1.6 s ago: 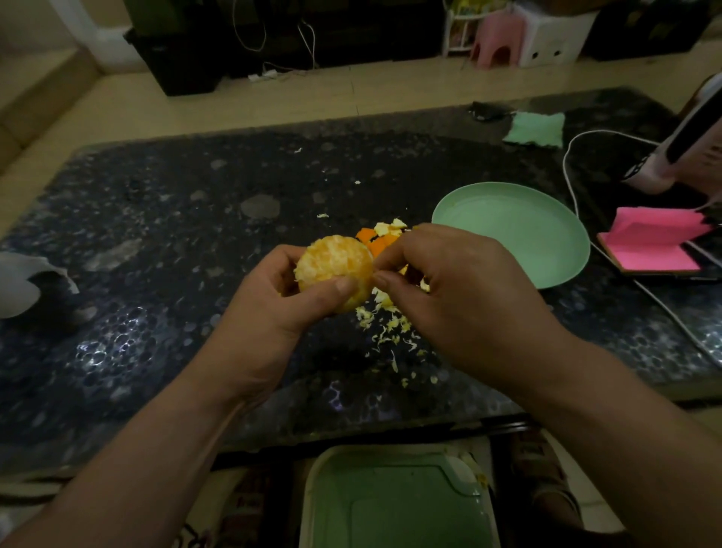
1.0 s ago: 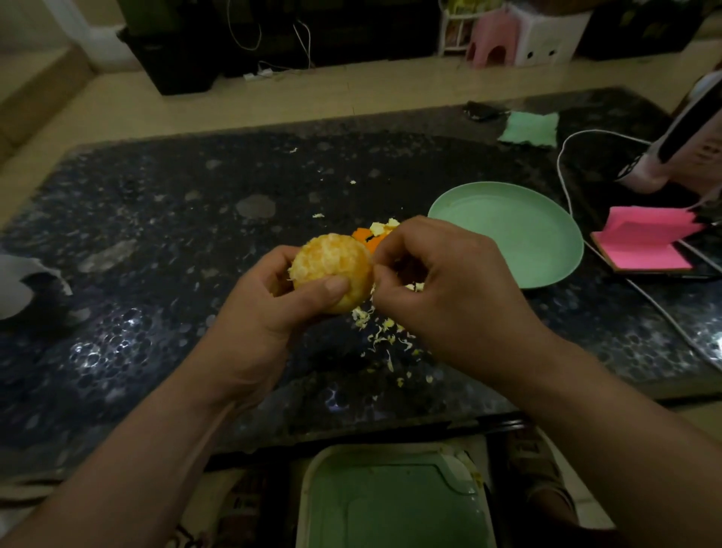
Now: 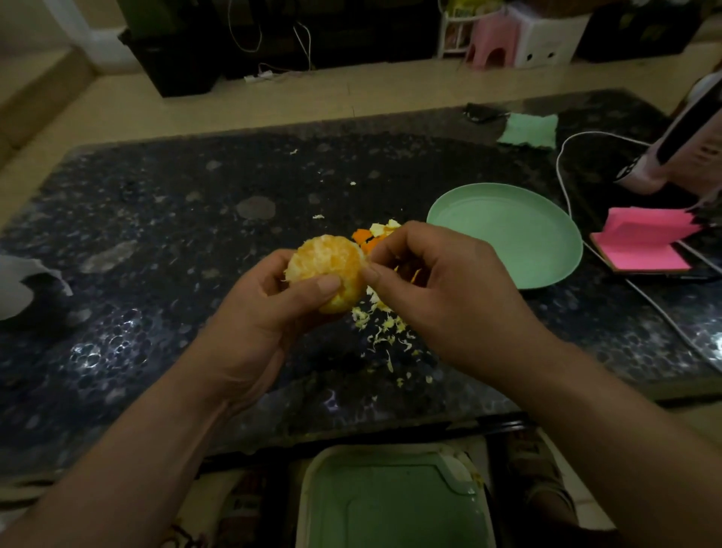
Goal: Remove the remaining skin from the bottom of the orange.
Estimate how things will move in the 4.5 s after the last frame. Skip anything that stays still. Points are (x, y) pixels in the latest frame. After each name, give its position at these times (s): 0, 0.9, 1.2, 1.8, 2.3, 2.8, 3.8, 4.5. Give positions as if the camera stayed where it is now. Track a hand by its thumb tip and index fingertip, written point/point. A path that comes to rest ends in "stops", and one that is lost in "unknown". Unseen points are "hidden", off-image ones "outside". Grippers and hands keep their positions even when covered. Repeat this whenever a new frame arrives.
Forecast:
peeled orange: (327, 272) (330, 277) (327, 283) (336, 283) (339, 286) (333, 288) (338, 281) (341, 283)
left hand: (329, 283)/(332, 261) (332, 284)/(346, 263) (336, 286)/(330, 274) (341, 294)/(336, 267) (342, 301)/(342, 267) (331, 296)/(353, 267) (336, 286)/(342, 270) (350, 294)/(340, 273)
right hand: (368, 271)/(372, 272) (392, 248)/(396, 263) (393, 272)/(393, 280) (372, 278)/(370, 275) (383, 274)/(388, 283) (393, 265)/(396, 275) (377, 278)/(379, 282) (383, 284)/(390, 294)

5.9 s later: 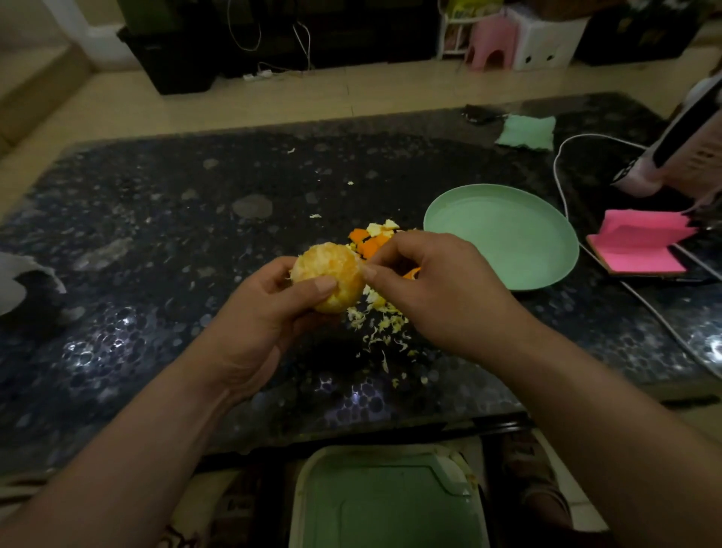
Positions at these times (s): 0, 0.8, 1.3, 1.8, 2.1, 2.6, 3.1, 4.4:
left hand: (328, 283)/(330, 268) (330, 291)/(330, 266) (321, 281)/(339, 258) (323, 275)/(331, 259) (324, 291)/(334, 270) (310, 270)/(344, 261) (307, 258)/(350, 278) (313, 259)/(344, 254)
right hand: (365, 269)/(368, 279) (377, 275)/(380, 284) (388, 261)/(392, 274) (367, 271)/(363, 273) (370, 274)/(370, 279) (383, 268)/(389, 279) (381, 267)/(386, 277) (375, 261)/(367, 263)

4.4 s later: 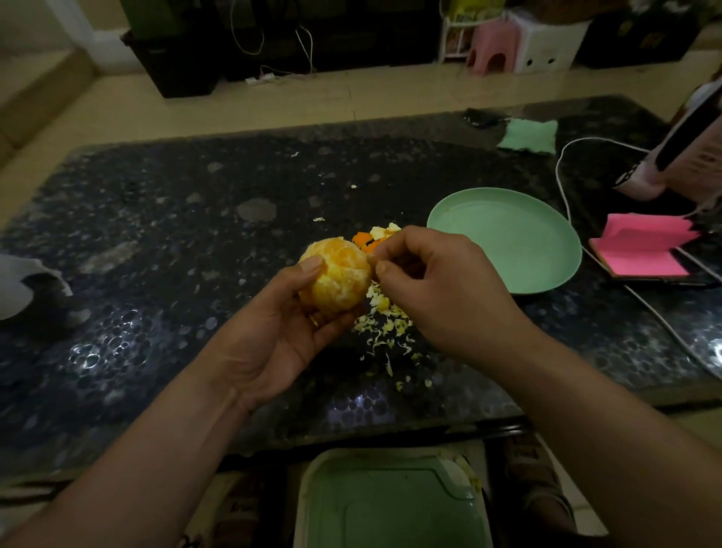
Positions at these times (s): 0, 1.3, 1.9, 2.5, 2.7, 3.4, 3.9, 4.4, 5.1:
peeled orange: (335, 275) (332, 272) (340, 264) (334, 264) (338, 269) (334, 268) (336, 270) (348, 283) (337, 281)
left hand: (319, 263)/(349, 257) (326, 269)/(337, 260) (356, 284)/(334, 248) (327, 266)/(340, 257) (334, 275)/(343, 261) (325, 264)/(351, 251) (333, 290)/(338, 255) (354, 313)/(345, 259) (331, 304)/(335, 261)
right hand: (380, 265)/(372, 267) (365, 277)/(369, 276) (385, 280)/(385, 298) (374, 267)/(373, 265) (379, 271)/(379, 277) (400, 251)/(388, 246) (380, 258)/(377, 256) (386, 274)/(390, 277) (390, 267)/(412, 286)

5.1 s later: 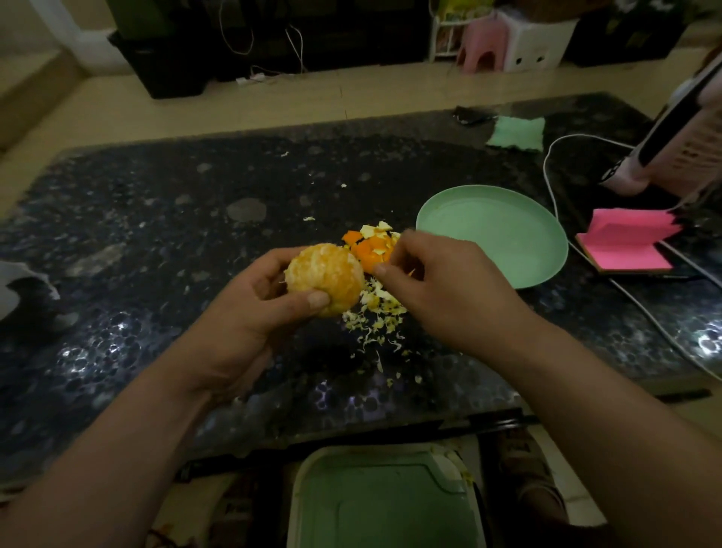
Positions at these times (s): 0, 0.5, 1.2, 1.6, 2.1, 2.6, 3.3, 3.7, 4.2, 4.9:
left hand: (319, 303)/(324, 260) (321, 296)/(324, 271) (309, 267)/(342, 271) (302, 259)/(354, 283) (297, 252)/(339, 259) (320, 266)/(335, 250) (305, 258)/(335, 248) (322, 267)/(331, 249) (306, 256)/(339, 242) (315, 267)/(326, 257)
right hand: (378, 264)/(400, 283) (392, 306)/(415, 314) (390, 294)/(381, 258) (384, 280)/(386, 281) (345, 276)/(349, 276) (362, 270)/(373, 289) (372, 263)/(367, 277) (367, 266)/(370, 279) (377, 253)/(377, 267) (361, 269)/(364, 273)

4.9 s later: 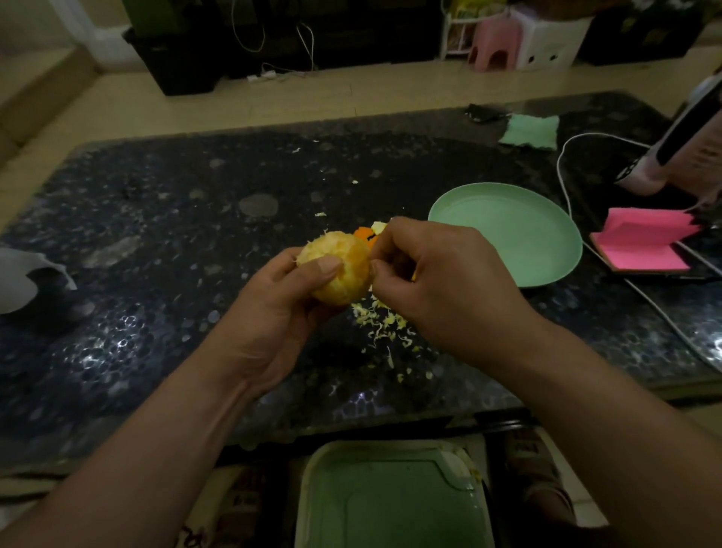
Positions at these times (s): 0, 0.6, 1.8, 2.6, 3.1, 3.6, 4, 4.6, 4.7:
peeled orange: (335, 268) (316, 258) (310, 253) (322, 255) (326, 256) (325, 252) (321, 264) (332, 264) (333, 261)
left hand: (330, 260)/(340, 251) (290, 240)/(340, 241) (279, 240)/(333, 228) (311, 249)/(337, 240) (325, 259)/(333, 241) (318, 247)/(348, 237) (317, 257)/(338, 248) (333, 260)/(346, 258) (336, 266)/(343, 255)
right hand: (376, 263)/(378, 267) (360, 260)/(357, 253) (367, 256)/(365, 262) (354, 258)/(358, 255) (367, 263)/(367, 269) (379, 246)/(378, 255) (396, 259)/(402, 276) (359, 270)/(366, 256) (365, 266)/(368, 259)

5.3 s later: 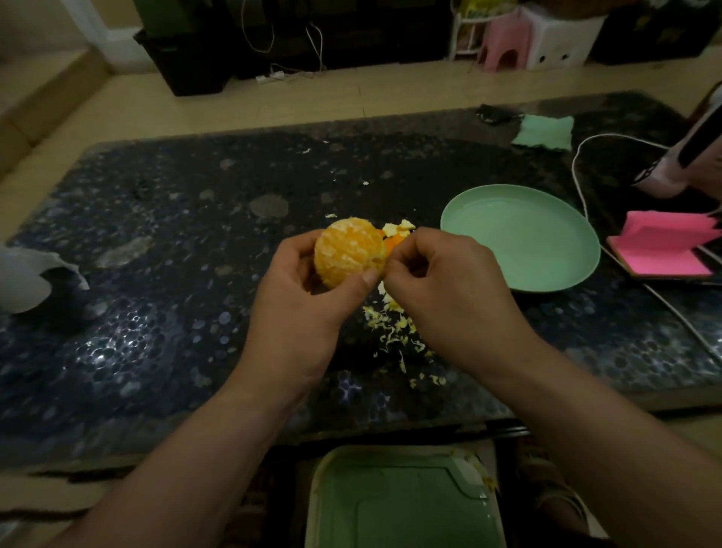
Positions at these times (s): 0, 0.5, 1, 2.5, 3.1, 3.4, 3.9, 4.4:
peeled orange: (351, 253) (349, 253) (351, 251) (351, 258) (353, 268) (359, 265) (345, 258) (353, 260)
left hand: (372, 275)/(338, 237) (361, 270)/(341, 245) (376, 273)/(338, 236) (341, 259)/(366, 245) (346, 275)/(362, 261) (363, 271)/(379, 259) (345, 256)/(368, 248) (356, 266)/(374, 251)
right hand: (391, 265)/(392, 277) (412, 261)/(406, 264) (383, 259)/(387, 257) (407, 239)/(403, 240) (391, 270)/(391, 273) (399, 267)/(400, 270) (390, 256)/(383, 257) (395, 260)/(394, 268)

